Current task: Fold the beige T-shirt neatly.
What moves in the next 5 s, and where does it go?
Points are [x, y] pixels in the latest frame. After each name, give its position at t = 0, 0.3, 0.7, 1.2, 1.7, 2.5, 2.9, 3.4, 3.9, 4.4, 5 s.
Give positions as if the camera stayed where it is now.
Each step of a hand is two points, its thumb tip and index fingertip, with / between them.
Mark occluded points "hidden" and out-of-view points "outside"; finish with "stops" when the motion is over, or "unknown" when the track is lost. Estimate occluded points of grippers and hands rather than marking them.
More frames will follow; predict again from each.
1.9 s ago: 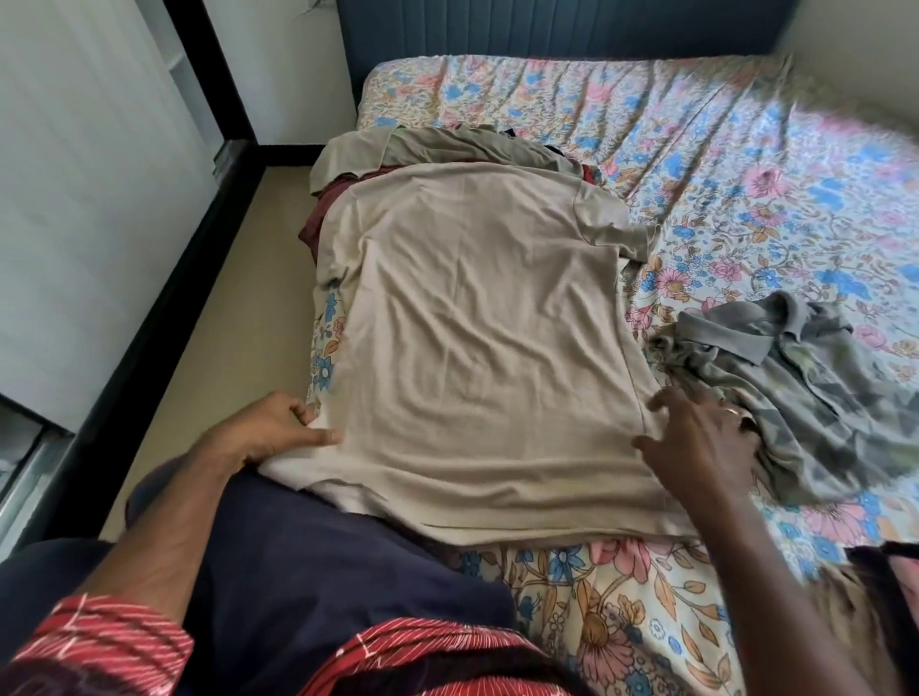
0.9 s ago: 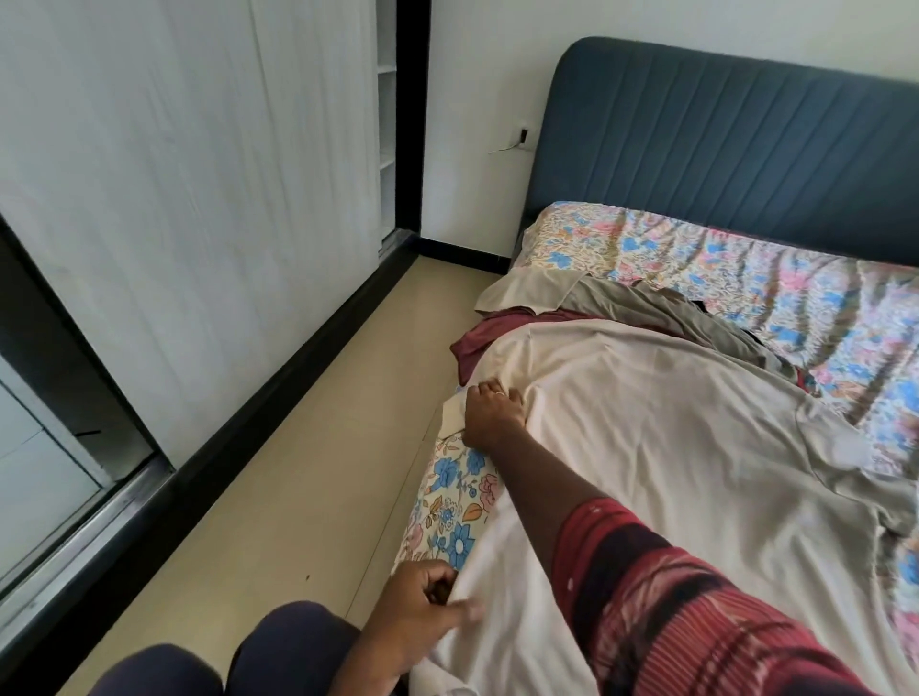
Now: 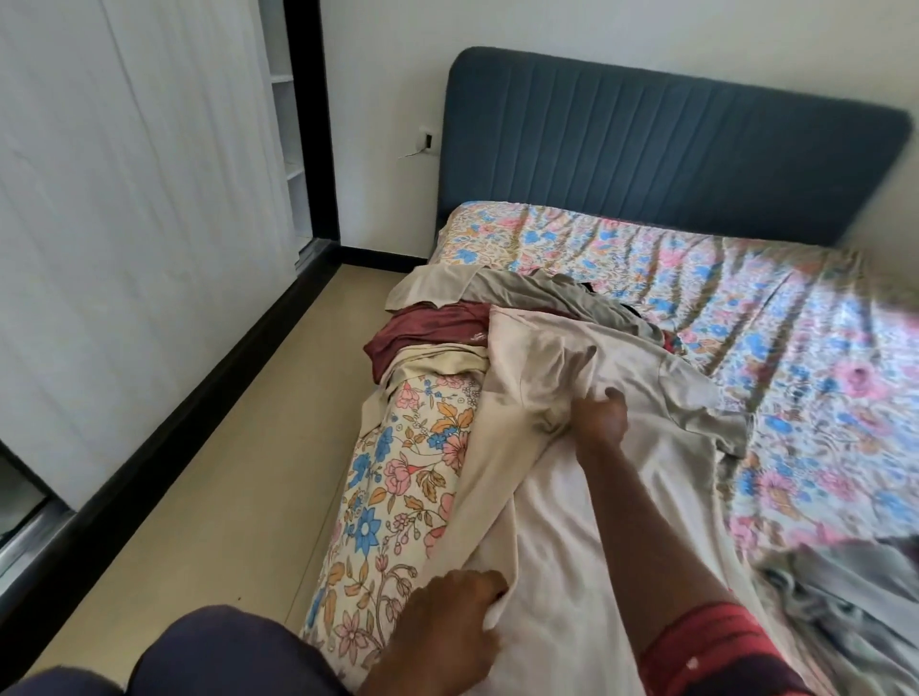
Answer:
beige T-shirt: [582, 481] [610, 509] [626, 569] [596, 554] [602, 501] [605, 496] [547, 490] [586, 533] [573, 583] [551, 580] [549, 563]
left hand: [500, 621]/[504, 583] [492, 655]/[497, 611] outside/[491, 672] [605, 666]/[602, 640] [767, 592]/[759, 579] [700, 556]/[698, 542] [573, 553]/[579, 533] [612, 555]/[596, 549] [535, 690]/[536, 661] [387, 656]/[437, 638] [430, 672]/[461, 673]
right hand: [578, 403]/[594, 394] [517, 508]/[522, 504] [518, 622]/[502, 604] [656, 527]/[669, 521] [741, 451]/[739, 455] [729, 347]/[733, 367] [555, 419]/[556, 415] outside outside outside outside

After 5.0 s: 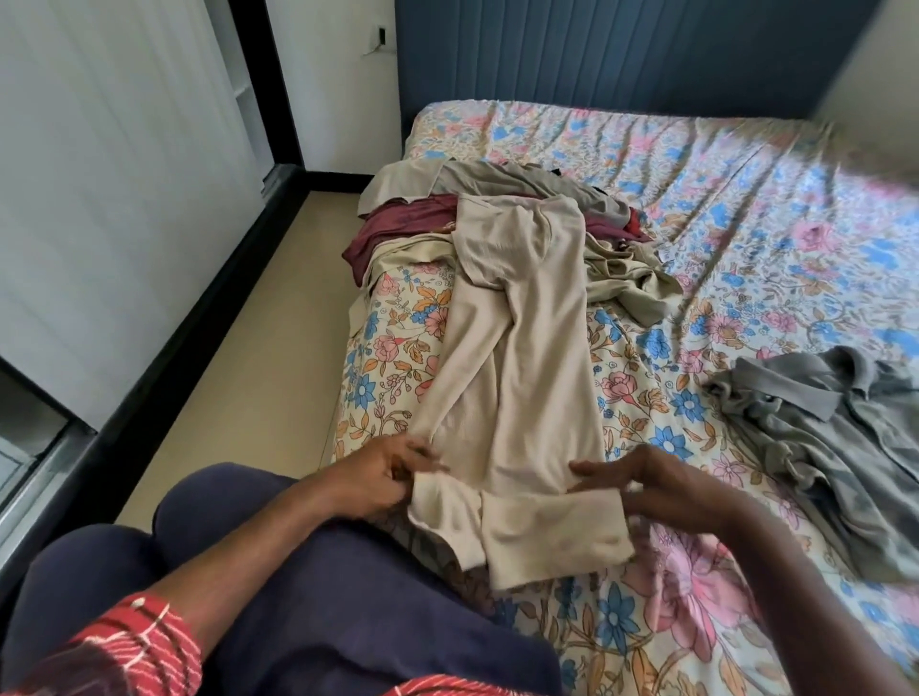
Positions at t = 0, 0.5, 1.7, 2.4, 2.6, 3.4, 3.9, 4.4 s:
beige T-shirt: [517, 373] [513, 342] [516, 360] [525, 371] [526, 438] [518, 375] [518, 392] [583, 232]
left hand: [428, 473]/[453, 470] [432, 413]/[427, 421] [451, 471]/[454, 420] [417, 475]/[433, 479] [405, 526]/[406, 543] [464, 279]/[452, 279] [481, 295]/[466, 286] [499, 171]/[504, 147]
right hand: [593, 488]/[568, 484] [580, 401]/[584, 430] [587, 488]/[587, 451] [629, 489]/[623, 508] [667, 532]/[699, 566] [585, 285]/[588, 297] [568, 298]/[583, 318] [654, 178]/[674, 170]

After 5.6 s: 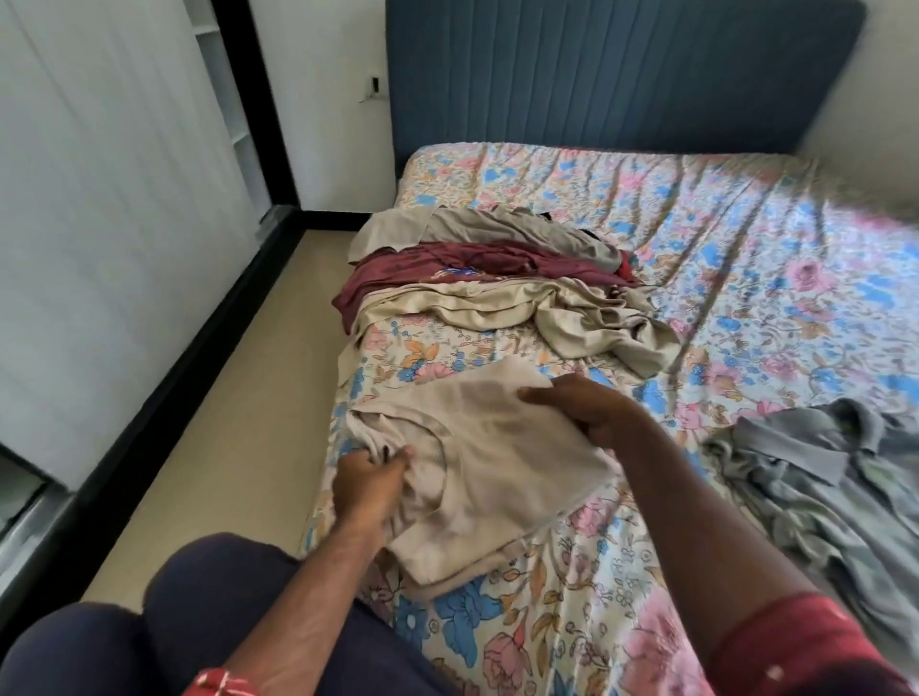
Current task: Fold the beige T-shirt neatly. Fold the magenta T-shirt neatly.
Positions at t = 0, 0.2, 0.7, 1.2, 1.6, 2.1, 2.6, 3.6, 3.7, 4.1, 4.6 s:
beige T-shirt: [488, 466] [485, 461] [822, 469] [871, 528] [844, 482] stops
magenta sleeveless T-shirt: [474, 263] [474, 263] [474, 263] [474, 263] [474, 263] [474, 263] [476, 279] [450, 392] [449, 393] [451, 383] [466, 383]
left hand: [408, 442]/[402, 455] [441, 416]/[436, 424] [833, 357]/[816, 345] [850, 417]/[839, 389] [679, 356]/[673, 363] [509, 272]/[506, 284] [479, 281]/[481, 292] [402, 449]/[391, 448] [394, 458]/[367, 455] [504, 543]/[472, 501] [409, 470]/[402, 499]
right hand: [519, 398]/[529, 405] [570, 396]/[573, 401] outside outside [717, 372]/[732, 363] [578, 273]/[575, 279] [546, 248]/[539, 255] [518, 410]/[511, 380] [512, 408]/[506, 400] [567, 427]/[580, 447] [598, 421]/[612, 448]

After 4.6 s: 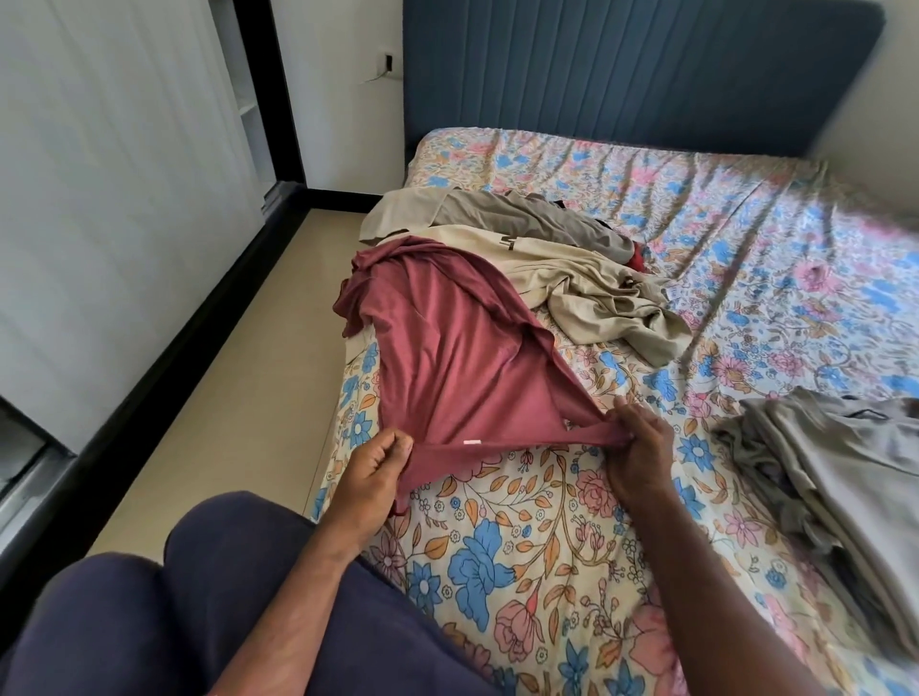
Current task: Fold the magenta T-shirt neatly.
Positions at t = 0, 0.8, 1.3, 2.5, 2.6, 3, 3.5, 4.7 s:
magenta sleeveless T-shirt: [467, 366] [459, 382] [438, 366] [310, 200] [295, 213] [237, 143] [316, 149] [333, 192]
left hand: [420, 440]/[411, 468] [426, 508]/[423, 495] [352, 421]/[374, 416] outside outside outside outside outside
right hand: [605, 402]/[618, 427] [559, 483]/[573, 482] [481, 514]/[469, 511] outside outside outside outside outside

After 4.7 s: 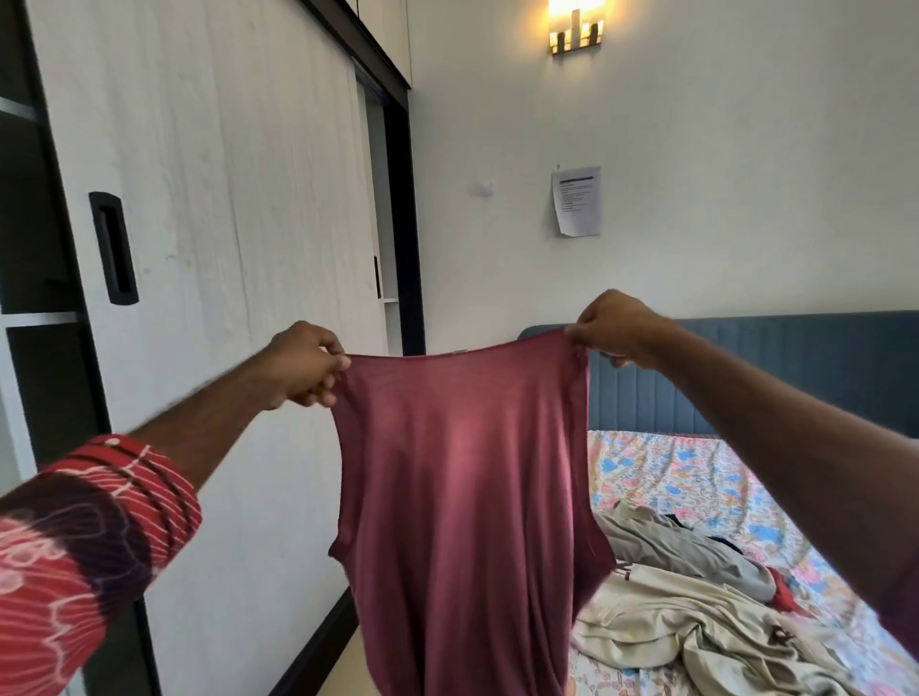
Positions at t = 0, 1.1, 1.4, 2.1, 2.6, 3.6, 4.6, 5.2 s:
magenta sleeveless T-shirt: [467, 545] [613, 310] [666, 423] outside outside outside outside outside
left hand: [343, 361]/[341, 369] [512, 3]/outside [597, 193]/[512, 82] [611, 585]/[575, 518] [600, 573]/[580, 551] outside/[547, 680] outside outside
right hand: [566, 333]/[584, 350] outside [821, 105]/outside [741, 585]/[752, 520] [714, 614]/[726, 579] outside outside outside

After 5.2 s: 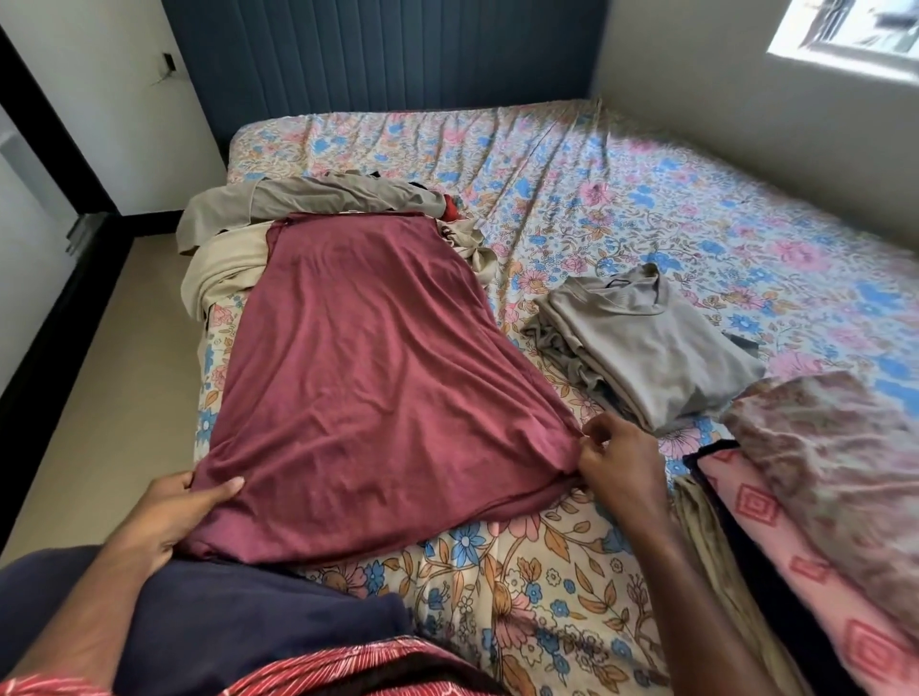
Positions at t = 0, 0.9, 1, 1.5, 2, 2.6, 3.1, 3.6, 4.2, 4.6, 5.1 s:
magenta sleeveless T-shirt: [373, 380] [381, 381] [381, 385] [392, 387] [386, 361] [379, 341] [369, 324] [373, 316] [372, 317] [377, 326] [381, 354]
left hand: [242, 486]/[234, 484] [230, 564]/[235, 541] [213, 548]/[230, 545] [246, 489]/[206, 490] [210, 486]/[204, 494] [201, 434]/[191, 432] [245, 303]/[250, 292] [251, 269]/[256, 282] [237, 316]/[228, 322] [223, 350]/[212, 350] [227, 450]/[225, 471]
right hand: [581, 444]/[577, 434] [590, 451]/[576, 428] [615, 437]/[604, 413] [532, 442]/[515, 433] [246, 351]/[237, 352] [259, 293]/[248, 274] [282, 293]/[284, 295] [286, 303]/[276, 280] [284, 291]/[280, 281] [275, 301]/[270, 279] [232, 352]/[218, 350]

